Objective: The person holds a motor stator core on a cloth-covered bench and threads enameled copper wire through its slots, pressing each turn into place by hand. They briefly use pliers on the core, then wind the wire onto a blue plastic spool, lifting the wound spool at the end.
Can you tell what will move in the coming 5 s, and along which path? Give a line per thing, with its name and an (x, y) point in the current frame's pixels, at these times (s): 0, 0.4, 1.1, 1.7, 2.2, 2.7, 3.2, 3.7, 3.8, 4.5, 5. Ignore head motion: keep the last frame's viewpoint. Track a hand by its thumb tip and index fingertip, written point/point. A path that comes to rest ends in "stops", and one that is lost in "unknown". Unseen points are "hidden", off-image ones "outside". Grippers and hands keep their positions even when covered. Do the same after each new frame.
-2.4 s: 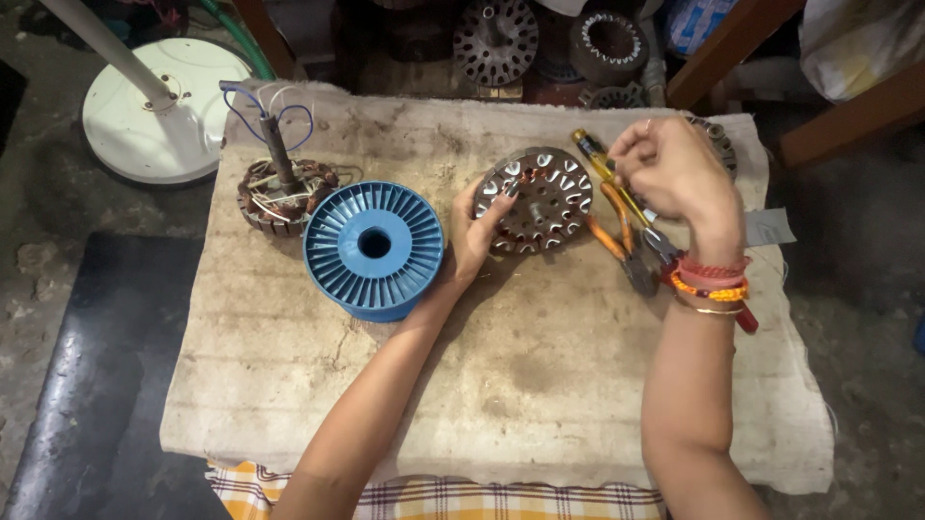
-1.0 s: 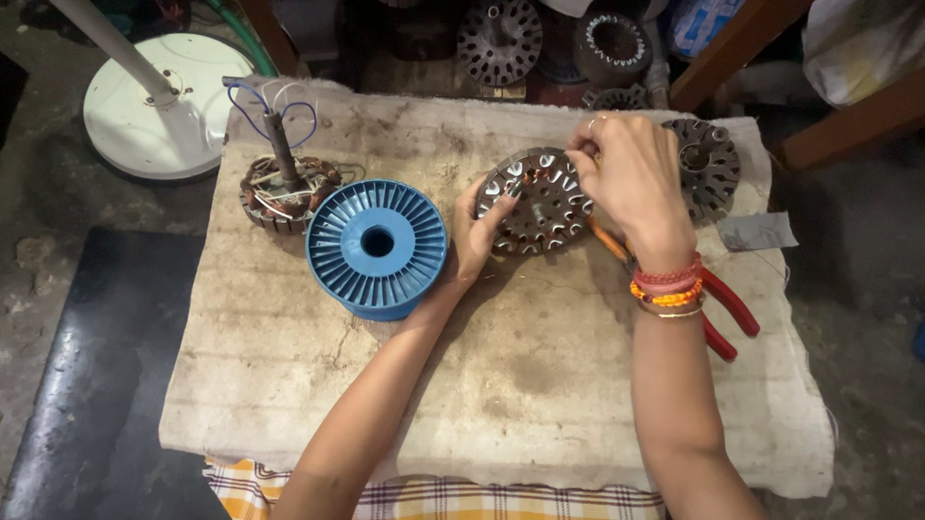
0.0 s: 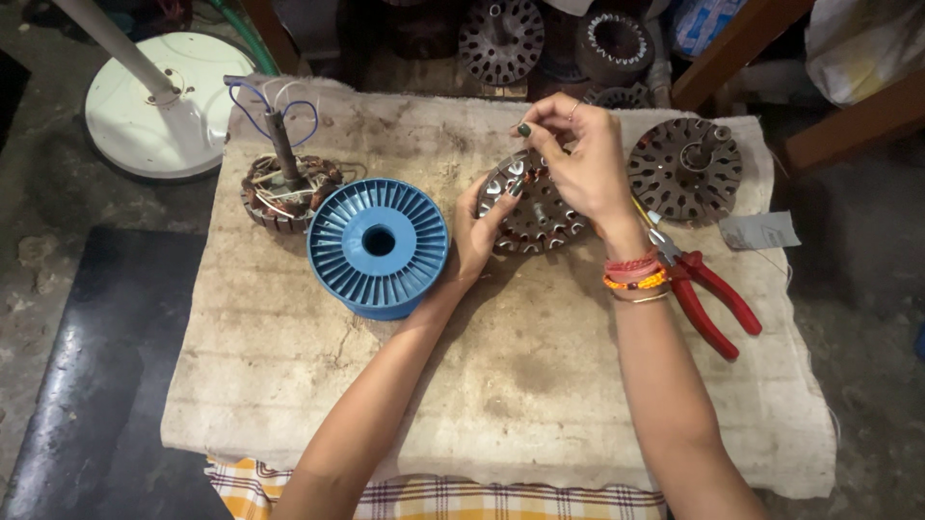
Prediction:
thin enameled copper wire: (525, 139) (552, 148) (618, 161) (566, 170) (575, 154) (551, 131) (525, 142) (550, 165) (570, 183) (560, 164) (570, 167)
right hand: (528, 127)/(522, 123) (562, 136)/(551, 138) (634, 161)/(628, 153) (563, 176)/(569, 133) (594, 156)/(585, 152) (556, 121)/(557, 118) (527, 130)/(525, 128) (561, 165)/(549, 165) (584, 185)/(573, 187) (558, 168)/(576, 144) (582, 180)/(575, 146)

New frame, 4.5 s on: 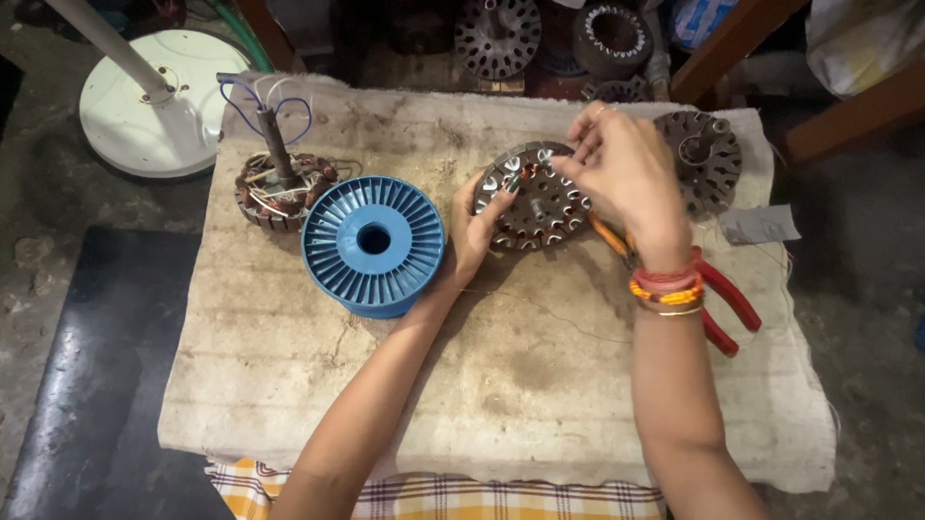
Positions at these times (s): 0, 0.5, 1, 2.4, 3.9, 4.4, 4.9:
thin enameled copper wire: (558, 159) (568, 162) (564, 141) (586, 164) (573, 146) (542, 119) (539, 125)
right hand: (556, 163)/(574, 139) (580, 175)/(572, 141) (573, 138)/(562, 126) (599, 167)/(593, 147) (586, 145)/(564, 112) (550, 105)/(540, 77) (546, 115)/(545, 89)

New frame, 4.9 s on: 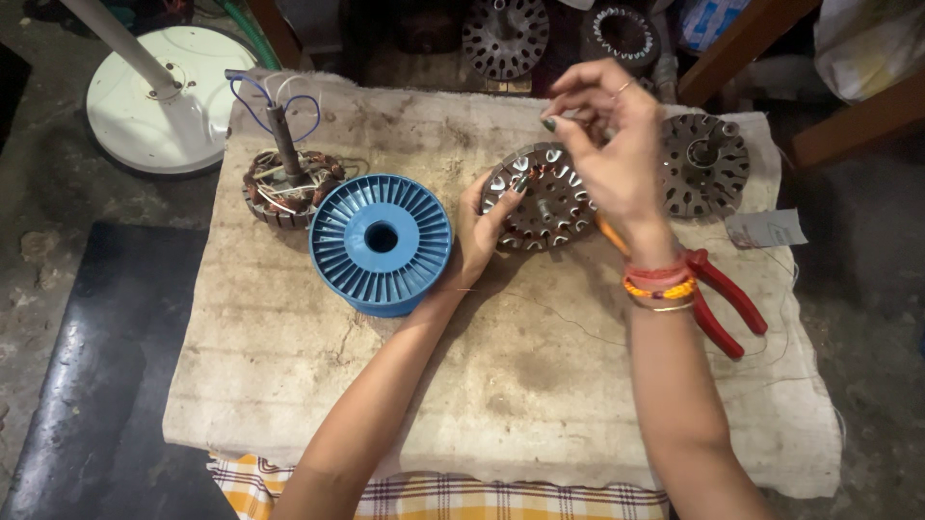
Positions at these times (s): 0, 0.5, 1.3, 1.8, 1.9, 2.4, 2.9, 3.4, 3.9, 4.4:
thin enameled copper wire: (546, 126) (663, 178) (584, 158) (577, 133) (575, 127) (532, 137) (549, 135) (665, 164) (587, 163) (580, 160)
right hand: (554, 116)/(554, 89) (691, 172)/(685, 139) (586, 157)/(583, 125) (589, 132)/(575, 110) (586, 122)/(575, 98) (539, 127)/(543, 102) (560, 125)/(564, 100) (687, 163)/(681, 126) (585, 168)/(593, 118) (591, 160)/(579, 120)

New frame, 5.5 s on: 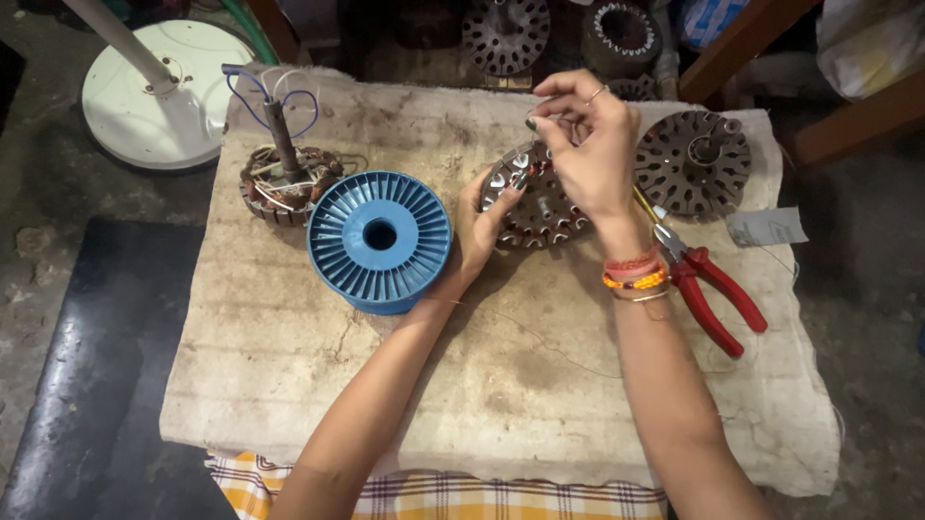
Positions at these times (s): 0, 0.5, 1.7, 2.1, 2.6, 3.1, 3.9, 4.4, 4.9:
thin enameled copper wire: (530, 129) (574, 180) (581, 155) (574, 132) (537, 123) (589, 148) (561, 174) (574, 159) (575, 140)
right hand: (540, 115)/(541, 89) (587, 178)/(576, 139) (590, 154)/(582, 115) (585, 125)/(564, 104) (548, 111)/(547, 89) (598, 150)/(593, 111) (563, 183)/(588, 96) (582, 157)/(573, 103) (581, 137)/(568, 97)

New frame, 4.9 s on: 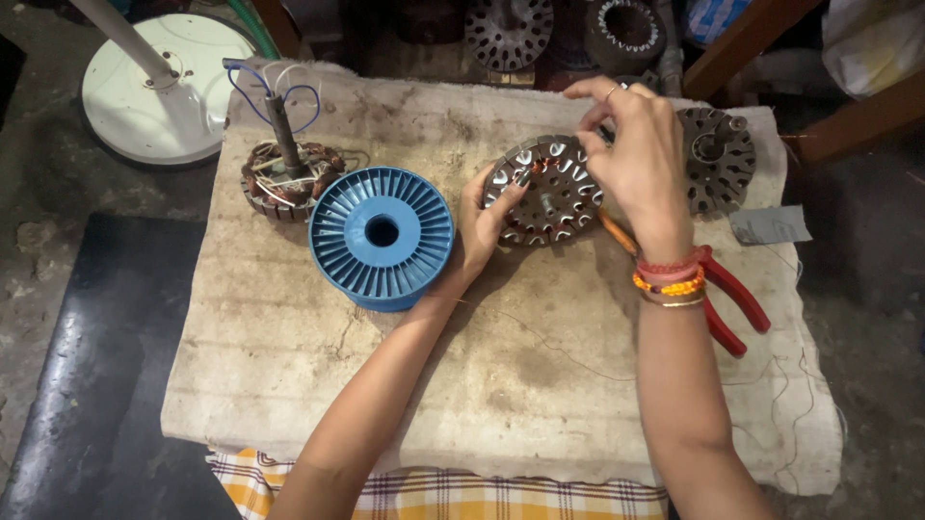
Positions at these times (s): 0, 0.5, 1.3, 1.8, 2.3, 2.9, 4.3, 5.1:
thin enameled copper wire: (578, 137) (538, 125) (671, 161) (589, 159) (583, 151) (559, 121) (646, 171) (581, 160)
right hand: (584, 134)/(571, 94) (546, 117)/(548, 73) (681, 162)/(698, 114) (587, 164)/(600, 112) (590, 150)/(576, 116) (567, 113)/(557, 88) (663, 170)/(657, 139) (584, 163)/(582, 108)

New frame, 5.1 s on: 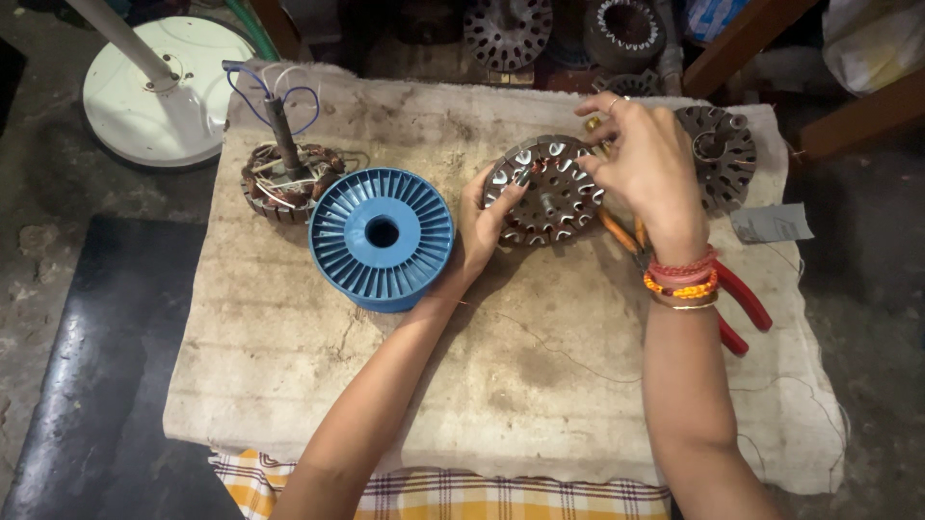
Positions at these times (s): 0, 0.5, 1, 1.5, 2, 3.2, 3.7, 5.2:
thin enameled copper wire: (581, 159) (580, 137) (542, 121) (549, 133) (649, 165) (577, 168) (584, 162) (589, 146)
right hand: (584, 162)/(582, 107) (588, 129)/(579, 104) (550, 112)/(548, 82) (552, 130)/(552, 90) (663, 167)/(651, 133) (578, 173)/(589, 116) (586, 159)/(604, 110) (601, 142)/(592, 100)

